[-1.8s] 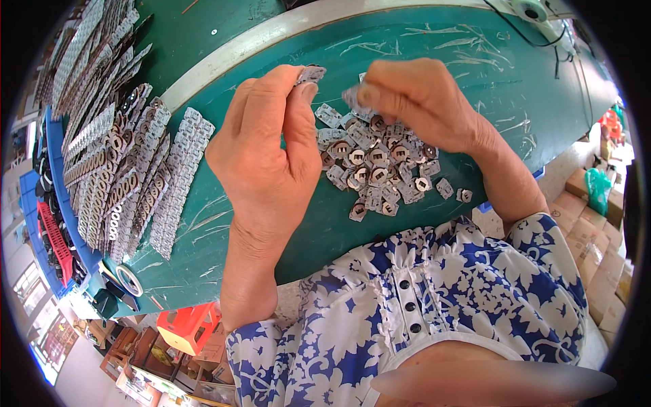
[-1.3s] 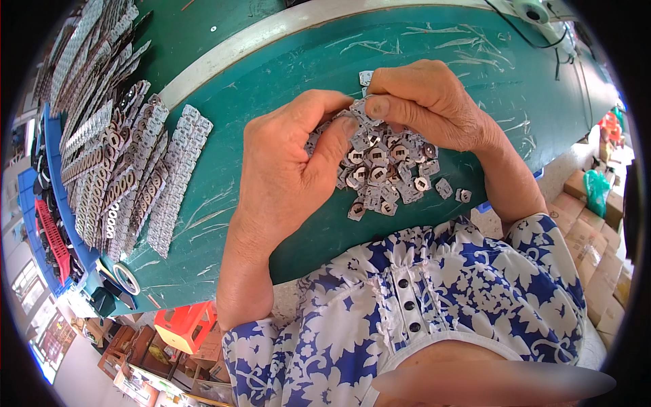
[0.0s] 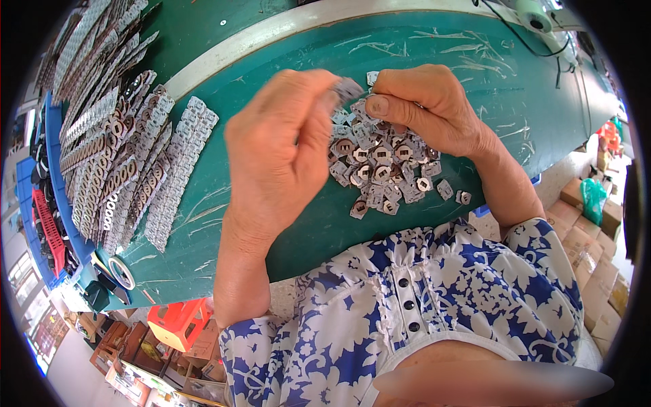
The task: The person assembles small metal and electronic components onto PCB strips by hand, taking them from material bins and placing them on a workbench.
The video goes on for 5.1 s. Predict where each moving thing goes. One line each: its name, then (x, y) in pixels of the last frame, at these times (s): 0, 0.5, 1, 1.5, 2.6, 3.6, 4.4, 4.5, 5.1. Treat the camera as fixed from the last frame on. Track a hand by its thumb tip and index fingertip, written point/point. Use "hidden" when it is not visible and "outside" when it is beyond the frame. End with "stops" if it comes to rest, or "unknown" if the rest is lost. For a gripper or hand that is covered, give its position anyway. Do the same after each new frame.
narrow PCB strip: (344, 91) (340, 117) (340, 94) (347, 93) (352, 116) (324, 87) (351, 108) (354, 123) (358, 125)
small LED circuit board: hidden hidden hidden hidden (371, 107) (369, 82) hidden hidden hidden
left hand: (327, 95)/(332, 86) (349, 115)/(348, 114) (337, 106)/(335, 95) (340, 105)/(345, 91) (355, 123)/(351, 121) (327, 93)/(324, 85) (347, 113)/(345, 112) (365, 125)/(359, 125) (363, 124)/(367, 119)
right hand: (369, 103)/(391, 117) (367, 113)/(380, 114) (376, 68)/(384, 102) (370, 75)/(381, 103) (371, 122)/(381, 113) (371, 77)/(385, 109) (373, 97)/(387, 108) (376, 114)/(386, 122) (394, 78)/(401, 118)

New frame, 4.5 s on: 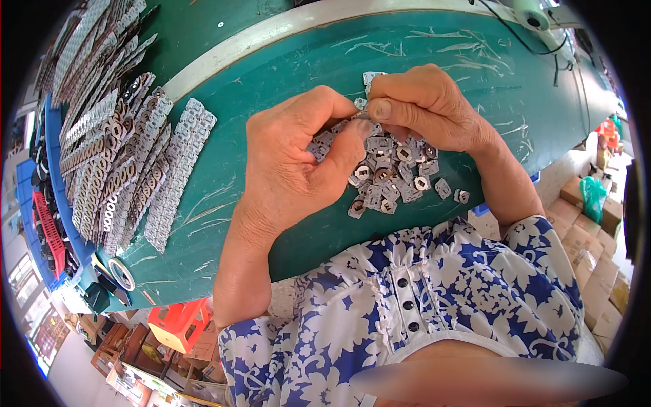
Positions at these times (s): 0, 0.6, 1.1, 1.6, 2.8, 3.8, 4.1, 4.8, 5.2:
narrow PCB strip: (351, 119) (355, 121) (348, 85) (342, 77) (324, 64) (330, 76) (332, 76) (339, 123) (332, 81)
small LED circuit board: hidden (388, 90) (369, 81) (363, 74) hidden hidden hidden hidden hidden
small LED circuit board: hidden hidden hidden hidden (352, 51) (349, 64) hidden hidden hidden
small LED circuit board: hidden hidden hidden hidden hidden hidden hidden (361, 100) (351, 69)
left hand: (362, 121)/(356, 120) (359, 119)/(364, 115) (339, 91)/(348, 77) (330, 89)/(338, 75) (327, 74)/(329, 67) (323, 88)/(323, 74) (314, 81)/(319, 71) (333, 101)/(335, 116) (323, 93)/(320, 79)
right hand: (373, 110)/(383, 118) (390, 74)/(397, 114) (371, 73)/(386, 99) (367, 70)/(380, 96) (359, 39)/(368, 79) (351, 55)/(363, 92) (345, 80)/(364, 94) (355, 91)/(366, 117) (356, 58)/(365, 93)

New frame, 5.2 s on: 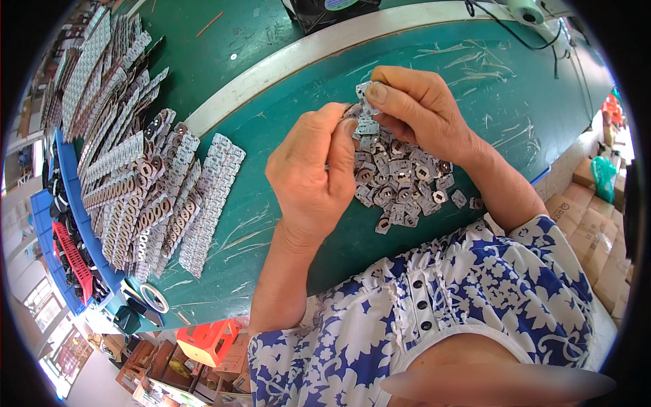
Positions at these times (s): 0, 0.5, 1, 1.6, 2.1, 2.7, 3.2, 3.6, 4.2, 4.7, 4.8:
narrow PCB strip: (352, 111) (349, 113) (355, 121) (337, 113) (341, 117) (351, 118) (353, 117) hidden hidden hidden hidden
long narrow PCB strip: hidden hidden hidden hidden hidden hidden hidden hidden hidden (315, 140) (342, 147)
small LED circuit board: hidden hidden hidden (362, 95) (358, 114) hidden hidden hidden hidden hidden hidden
small LED circuit board: hidden hidden hidden hidden hidden hidden (364, 123) (375, 108) hidden hidden hidden
left hand: (345, 122)/(342, 110) (342, 126)/(340, 117) (356, 129)/(361, 122) (338, 118)/(344, 112) (337, 125)/(336, 115) (353, 129)/(354, 116) (352, 126)/(361, 106) (374, 129)/(361, 125) (221, 162)/(211, 150) (305, 157)/(302, 136) (340, 158)/(335, 136)
right hand: (372, 88)/(383, 118) (365, 95)/(382, 120) (369, 122)/(382, 122) (372, 83)/(378, 118) (363, 103)/(382, 133) (368, 120)/(380, 122) (368, 105)/(374, 142) (379, 95)/(387, 123) (376, 86)/(393, 112) (369, 105)/(381, 123) (369, 122)/(381, 139)

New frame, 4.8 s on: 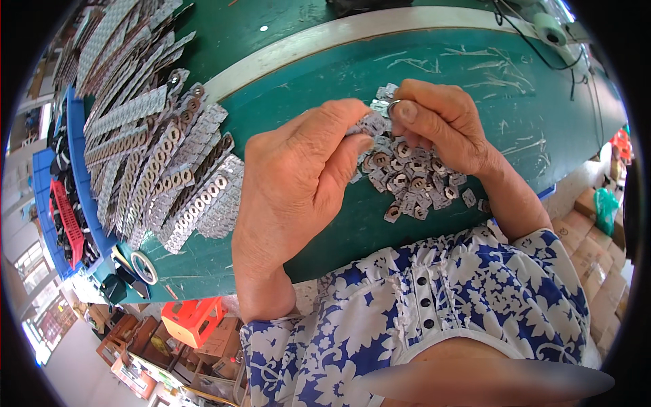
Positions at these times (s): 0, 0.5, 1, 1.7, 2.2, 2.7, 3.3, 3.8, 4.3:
long narrow PCB strip: (366, 126) (362, 145) (367, 119) (372, 98) (387, 107) (384, 120) (373, 129) (364, 107) (377, 94)
small LED circuit board: hidden hidden (395, 92) (396, 91) (413, 115) hidden hidden hidden hidden
small LED circuit board: hidden hidden hidden hidden hidden hidden hidden (396, 91) (409, 88)
left hand: (363, 137)/(361, 114) (388, 154)/(382, 140) (370, 123)/(373, 105) (366, 111)/(368, 91) (379, 121)/(385, 109) (386, 130)/(388, 119) (389, 130)/(387, 128) (372, 114)/(369, 109) (369, 107)/(373, 91)
right hand: (396, 106)/(403, 127) (394, 139)/(402, 137) (402, 84)/(414, 123) (401, 85)/(415, 121) (407, 91)/(425, 106) (408, 110)/(421, 121) (398, 135)/(411, 128) (403, 83)/(411, 118) (410, 80)/(419, 109)

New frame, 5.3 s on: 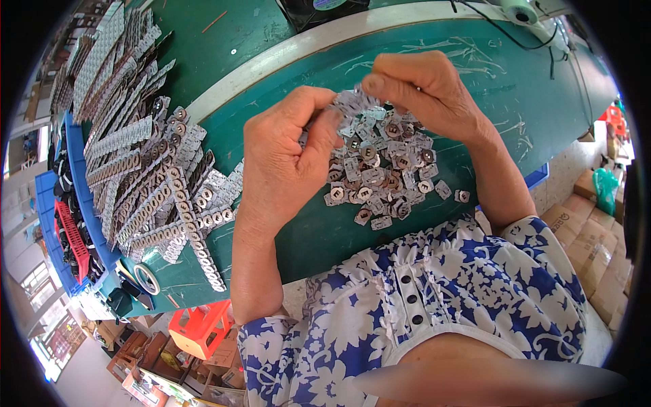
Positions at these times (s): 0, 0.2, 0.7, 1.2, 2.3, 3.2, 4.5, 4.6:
long narrow PCB strip: (341, 106) (336, 101) (353, 116) (336, 111) (346, 96) (336, 100) (343, 114) (343, 119)
small LED circuit board: hidden hidden (371, 108) (364, 93) hidden hidden hidden hidden
left hand: (336, 113)/(339, 106) (332, 110)/(335, 98) (360, 123)/(363, 119) (342, 112)/(345, 117) (335, 112)/(337, 97) (331, 105)/(333, 99) (351, 121)/(354, 112) (349, 123)/(349, 120)
right hand: (365, 87)/(391, 98) (369, 76)/(392, 85) (367, 117)/(386, 118) (365, 77)/(376, 114) (356, 96)/(380, 102) (362, 75)/(371, 107) (360, 109)/(381, 116) (359, 119)/(378, 121)

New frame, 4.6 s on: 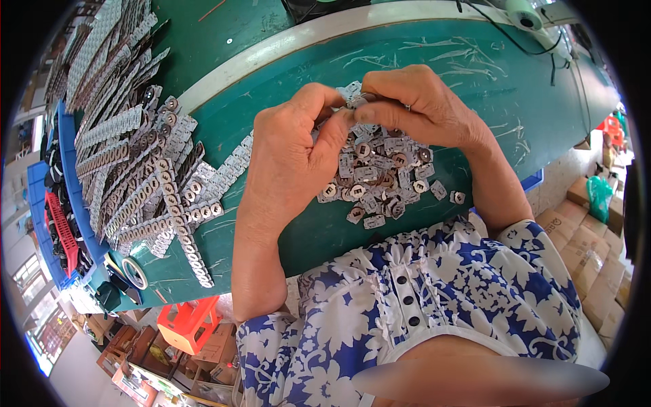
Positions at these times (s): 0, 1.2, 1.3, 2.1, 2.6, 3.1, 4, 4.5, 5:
long narrow PCB strip: (344, 108) (345, 92) (350, 93) (338, 101) (338, 80) (343, 86) (331, 85) (314, 71) (350, 78)
left hand: (350, 112)/(349, 109) (332, 95)/(338, 84) (339, 100)/(345, 89) (342, 99)/(337, 102) (334, 92)/(331, 80) (331, 91)/(339, 80) (320, 89)/(324, 86) (308, 81)/(310, 70) (341, 89)/(345, 76)
right hand: (361, 108)/(380, 112) (362, 93)/(378, 102) (362, 99)/(379, 104) (370, 64)/(374, 109) (364, 71)/(375, 98) (367, 85)/(387, 90) (369, 58)/(378, 89) (366, 78)/(380, 97) (369, 61)/(380, 87)

